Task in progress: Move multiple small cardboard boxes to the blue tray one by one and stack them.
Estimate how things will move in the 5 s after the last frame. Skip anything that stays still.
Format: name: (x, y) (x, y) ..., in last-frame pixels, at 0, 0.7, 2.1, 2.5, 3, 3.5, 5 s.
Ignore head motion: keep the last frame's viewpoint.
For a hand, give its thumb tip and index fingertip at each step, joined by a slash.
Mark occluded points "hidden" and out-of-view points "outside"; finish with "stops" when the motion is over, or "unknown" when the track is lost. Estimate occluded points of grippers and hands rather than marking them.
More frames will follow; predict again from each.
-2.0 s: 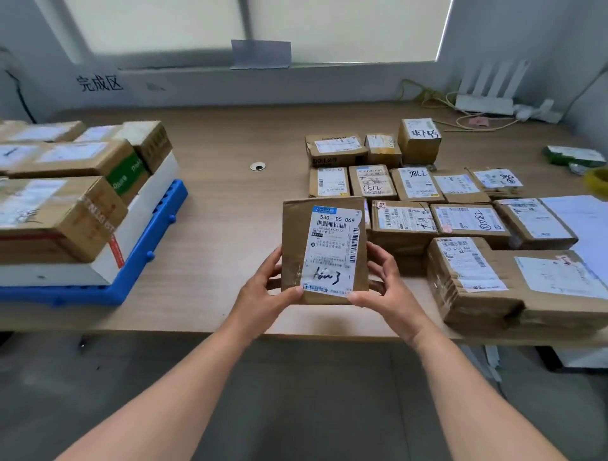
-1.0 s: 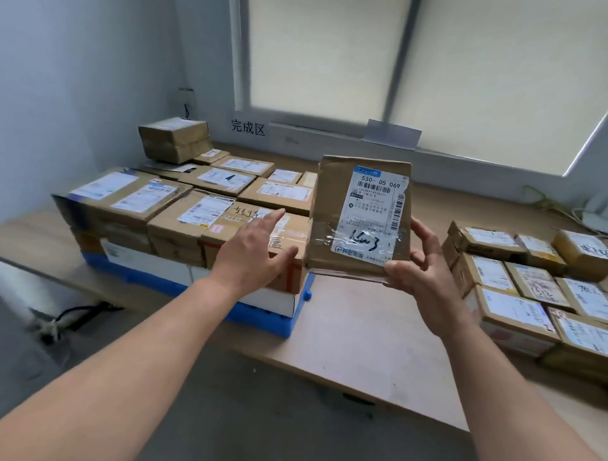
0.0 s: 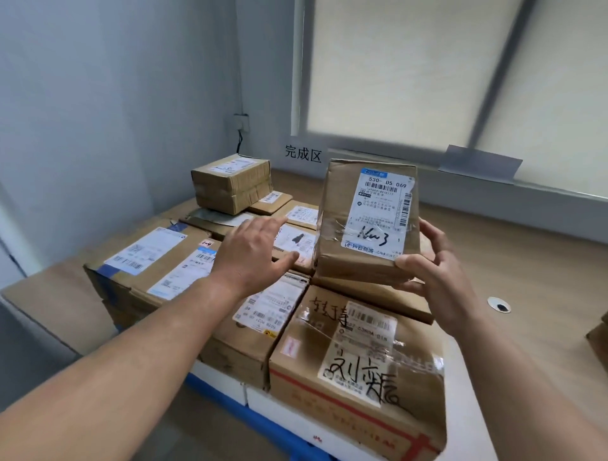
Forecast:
brown box with blue-topped label marked 16003: (369, 221) (292, 195) (281, 194) stops
left hand: (298, 249)/(285, 211) (228, 177)/(231, 160) (239, 177)/(245, 166) (257, 187)/(262, 170) (361, 297)/(358, 265) outside outside
right hand: (399, 266)/(407, 218) (284, 204)/(308, 187) (280, 182)/(304, 183) (297, 207)/(313, 190) (410, 326)/(427, 300) outside unknown

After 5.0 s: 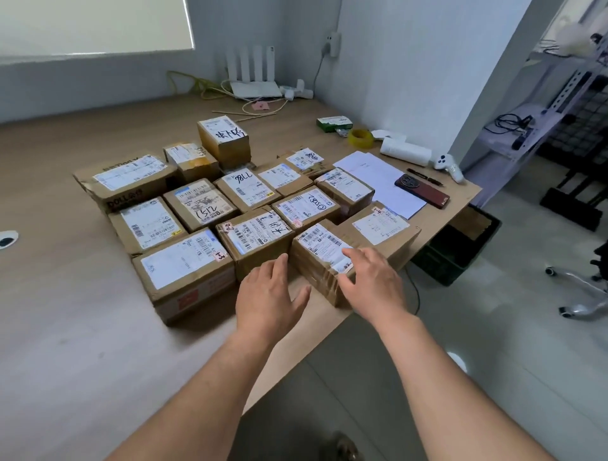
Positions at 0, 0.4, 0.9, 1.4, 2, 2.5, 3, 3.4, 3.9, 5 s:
narrow taped brown box with barcode label: (325, 259) (325, 259) (298, 266) (310, 281) (237, 281) outside hidden hidden hidden hidden
left hand: (309, 277)/(283, 243) (328, 264)/(294, 246) (310, 277)/(291, 270) (318, 305)/(293, 281) (237, 333)/(191, 300) outside unknown
right hand: (340, 268)/(344, 241) (347, 247)/(349, 226) (328, 258)/(323, 252) (343, 292)/(328, 266) (298, 313)/(273, 258) outside/(8, 412) unknown

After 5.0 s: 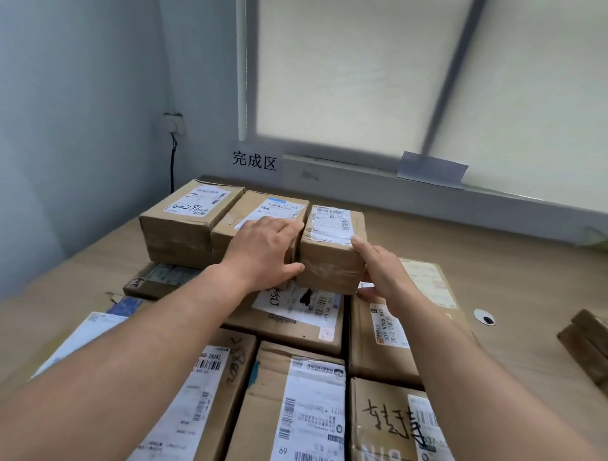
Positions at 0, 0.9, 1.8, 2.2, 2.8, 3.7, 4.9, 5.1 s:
left hand: (307, 260)/(303, 213) (362, 242)/(350, 216) outside outside outside outside outside outside
right hand: (353, 237)/(351, 248) (397, 259)/(404, 248) outside outside unknown

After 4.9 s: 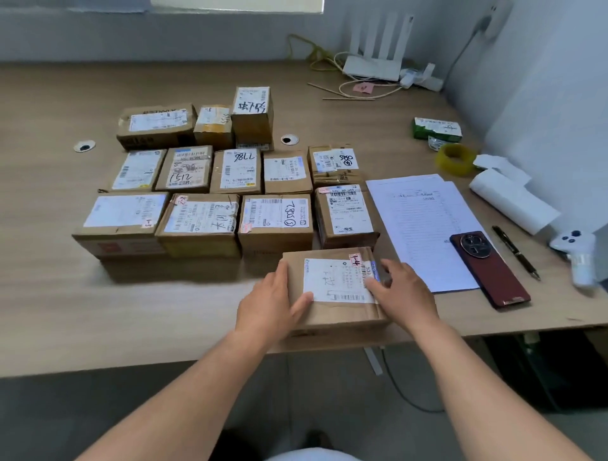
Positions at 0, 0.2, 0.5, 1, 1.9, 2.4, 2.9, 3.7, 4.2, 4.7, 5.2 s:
wide brown box with white label and 1-4 sticker: (334, 288) (332, 289) (318, 288) (221, 251) outside outside outside outside outside outside outside
left hand: (310, 288)/(282, 255) (307, 304)/(289, 276) (291, 310)/(276, 276) (164, 279)/(156, 243) outside outside outside outside outside outside outside
right hand: (368, 275)/(378, 259) (367, 291)/(366, 275) (355, 314)/(359, 268) (269, 283)/(268, 225) outside outside outside outside outside outside outside

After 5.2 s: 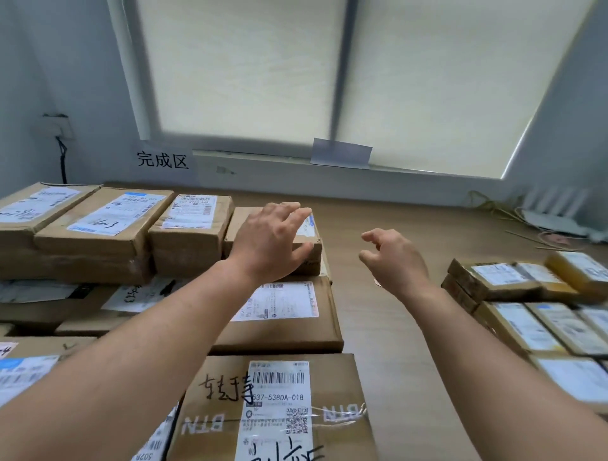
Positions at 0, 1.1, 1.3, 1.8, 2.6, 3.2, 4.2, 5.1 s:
brown box with red QR code tape: (573, 382) (573, 382) (573, 382) (573, 382) (542, 396) (569, 425) outside outside
left hand: (311, 242)/(306, 208) (572, 411)/(534, 364) outside/(573, 381) outside/(570, 378) (544, 393)/(514, 364) (572, 455)/(536, 392) outside/(517, 361) outside
right hand: (364, 248)/(363, 232) outside/(601, 368) outside outside (586, 400)/(591, 404) outside outside outside/(236, 454)

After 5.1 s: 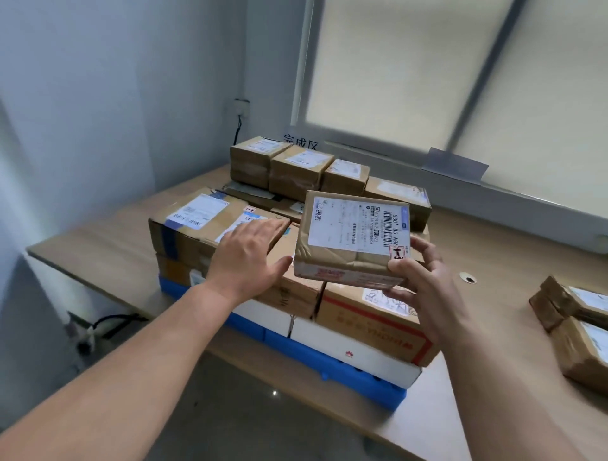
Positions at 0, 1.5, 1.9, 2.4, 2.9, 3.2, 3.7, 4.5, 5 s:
brown box with red QR code tape: (353, 239) (232, 176) (233, 177) (236, 178) (233, 178) (233, 178) (233, 178) hidden hidden
left hand: (292, 252)/(282, 214) (211, 188)/(211, 154) (209, 190)/(213, 163) (206, 193)/(209, 163) (193, 186)/(180, 165) (226, 208)/(217, 184) (378, 300)/(370, 266) outside outside
right hand: (388, 266)/(398, 235) (241, 174)/(251, 174) (246, 198)/(256, 175) (247, 202)/(257, 186) (261, 208)/(272, 193) (282, 224)/(290, 213) (428, 334)/(442, 314) outside outside

